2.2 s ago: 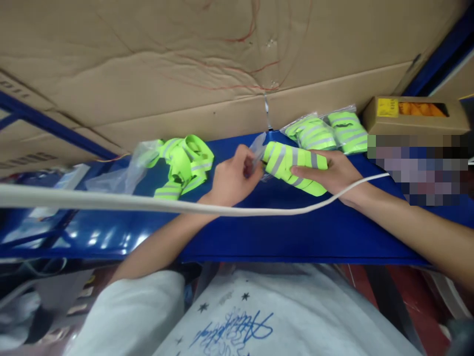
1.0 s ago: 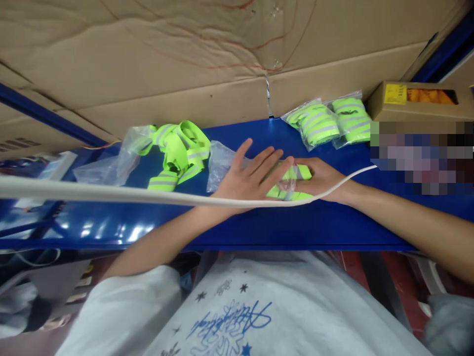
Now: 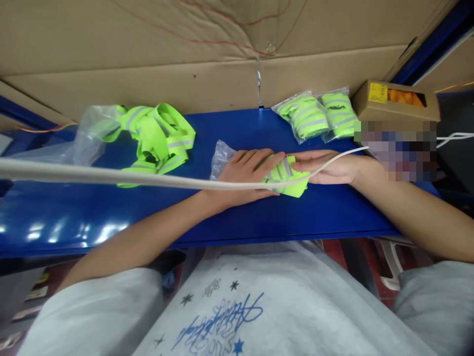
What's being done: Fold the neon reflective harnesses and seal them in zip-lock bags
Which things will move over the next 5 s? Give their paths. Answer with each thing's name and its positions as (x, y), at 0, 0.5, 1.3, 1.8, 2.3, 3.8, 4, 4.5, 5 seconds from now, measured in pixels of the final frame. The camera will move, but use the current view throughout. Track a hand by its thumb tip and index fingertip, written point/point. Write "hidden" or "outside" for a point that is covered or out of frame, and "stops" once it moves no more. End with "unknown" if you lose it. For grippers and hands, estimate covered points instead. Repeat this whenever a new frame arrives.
folded neon reflective harness: (278, 176) (272, 171) (258, 167) (254, 185) (261, 178) (253, 185) (256, 189) (265, 193) (267, 194)
clear zip-lock bag: (244, 168) (247, 168) (244, 167) (250, 181) (263, 176) (255, 180) (258, 184) (266, 189) (268, 190)
left hand: (277, 193)/(281, 155) (275, 192)/(274, 150) (270, 184)/(268, 147) (274, 198)/(285, 176) (281, 189)/(284, 162) (254, 128)/(275, 146) (256, 128)/(281, 149) (263, 150)/(265, 151) (262, 157)/(262, 145)
right hand: (289, 167)/(275, 170) (280, 158)/(267, 166) (278, 165)/(281, 153) (271, 181)/(271, 167) (267, 174)/(270, 164) (370, 127)/(392, 84) (341, 107)/(338, 95) (279, 145)/(278, 157) (281, 157)/(282, 163)

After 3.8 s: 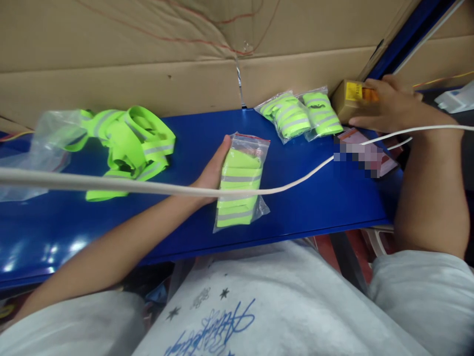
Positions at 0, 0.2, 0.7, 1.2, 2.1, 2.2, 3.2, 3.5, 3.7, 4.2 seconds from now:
folded neon reflective harness: (240, 188) (243, 191) (251, 195) (254, 196) (251, 192) (252, 192) (251, 202) (248, 205) (246, 209) (247, 217)
clear zip-lock bag: (241, 183) (244, 186) (253, 191) (254, 192) (253, 188) (254, 188) (252, 198) (250, 201) (248, 205) (248, 213)
left hand: (235, 129)/(259, 146) (238, 129)/(266, 150) (246, 152)/(250, 152) (245, 159)/(246, 147) (237, 152)/(230, 159) (238, 153)/(231, 160) (243, 162)/(239, 164) (249, 165)/(246, 163) (251, 171)/(245, 168) (255, 177)/(248, 177)
right hand: (349, 124)/(367, 83) (321, 105)/(318, 94) (261, 146)/(263, 158) (264, 158)/(267, 163) (271, 153)/(281, 153) (275, 154)/(283, 152) (264, 165)/(272, 164) (264, 170)/(265, 165) (262, 174)/(263, 169) (257, 176)/(262, 174)

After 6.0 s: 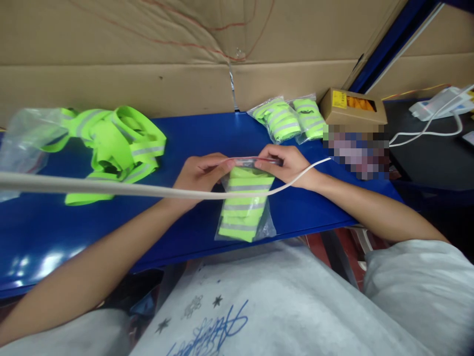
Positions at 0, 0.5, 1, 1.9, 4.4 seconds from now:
folded neon reflective harness: (245, 203) (239, 195) (242, 192) (244, 178) (309, 96)
clear zip-lock bag: (246, 200) (240, 191) (241, 188) (247, 174) (309, 94)
left hand: (238, 164)/(241, 169) (228, 151)/(232, 161) (226, 150)/(226, 162) unknown
right hand: (251, 166)/(259, 167) (259, 157)/(266, 160) (261, 155)/(263, 155) (253, 167)/(247, 155) (347, 78)/(344, 74)

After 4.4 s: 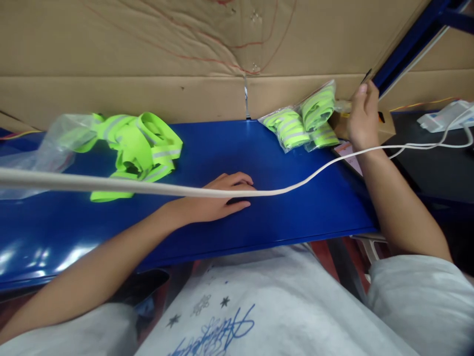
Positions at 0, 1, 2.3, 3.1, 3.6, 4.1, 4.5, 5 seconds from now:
folded neon reflective harness: (318, 107) (311, 112) stops
clear zip-lock bag: (318, 105) (310, 109) stops
neon reflective harness with black buckle: (144, 151) (144, 151) hidden (249, 170) (247, 167) (223, 165) (250, 168) (239, 173)
left hand: (249, 204)/(255, 195) (207, 154)/(205, 145) unknown
right hand: (355, 91)/(352, 86) (306, 130)/(311, 109) (267, 182)/(258, 154) (264, 155)/(262, 156) (304, 126)/(288, 128) (295, 123)/(284, 132) (281, 149)/(280, 114) (263, 178)/(249, 153)

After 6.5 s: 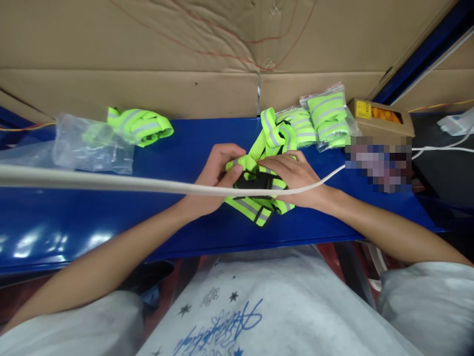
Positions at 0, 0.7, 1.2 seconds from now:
left hand: (243, 168)/(240, 158) (251, 193)/(255, 174) (250, 195)/(256, 176)

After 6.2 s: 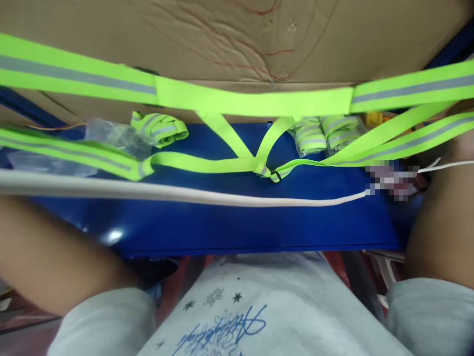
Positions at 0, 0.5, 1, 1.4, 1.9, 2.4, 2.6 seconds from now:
neon reflective harness with black buckle: hidden hidden (248, 152) (261, 158) (267, 165) (266, 168) (267, 169)

